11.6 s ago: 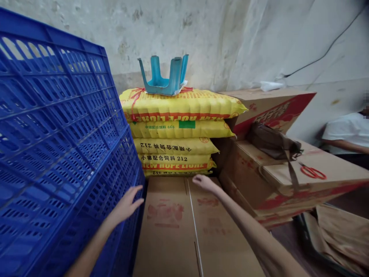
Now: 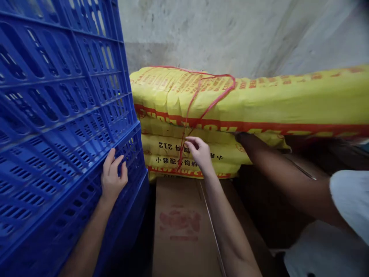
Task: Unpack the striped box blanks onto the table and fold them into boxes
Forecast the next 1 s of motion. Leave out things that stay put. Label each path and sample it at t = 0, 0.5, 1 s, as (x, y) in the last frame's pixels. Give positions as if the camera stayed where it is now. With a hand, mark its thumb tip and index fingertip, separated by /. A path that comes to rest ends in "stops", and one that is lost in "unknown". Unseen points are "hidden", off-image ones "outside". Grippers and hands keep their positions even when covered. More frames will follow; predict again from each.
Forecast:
yellow woven sack: (242, 104) (230, 138) (204, 159)
red plastic string: (199, 96) (174, 135) hidden
left hand: (124, 165)/(123, 156) (147, 127)/(154, 126) (145, 134)/(155, 130)
right hand: (186, 142)/(185, 140) (223, 126)/(233, 119) (211, 183)/(220, 179)

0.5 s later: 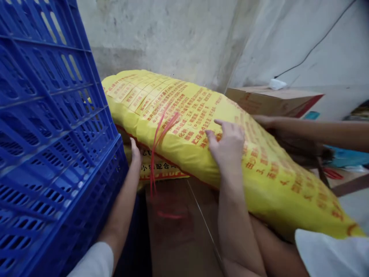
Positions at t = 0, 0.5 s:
yellow woven sack: (213, 138) (194, 162)
left hand: (131, 139)/(138, 137) (129, 147)/(139, 141)
right hand: (207, 130)/(213, 122) (205, 185)/(211, 178)

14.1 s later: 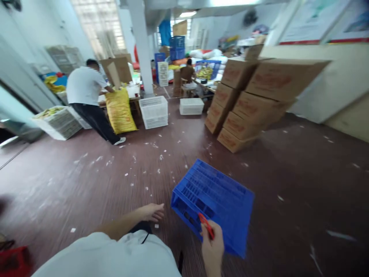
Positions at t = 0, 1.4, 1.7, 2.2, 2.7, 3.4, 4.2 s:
red-handled scissors: (206, 225) (137, 103) (138, 97) (125, 87) (128, 88) (130, 90) (127, 93)
left hand: (164, 197)/(165, 208) (126, 110)/(126, 113) (129, 106)/(129, 107) (125, 104)/(124, 104) (123, 97)/(123, 98) (128, 94)/(129, 95) (123, 95)/(122, 96)
right hand: (191, 212)/(190, 212) (134, 102)/(135, 105) (137, 94)/(137, 99) (125, 84)/(125, 88) (128, 86)/(127, 89) (129, 89)/(130, 92) (126, 92)/(126, 94)

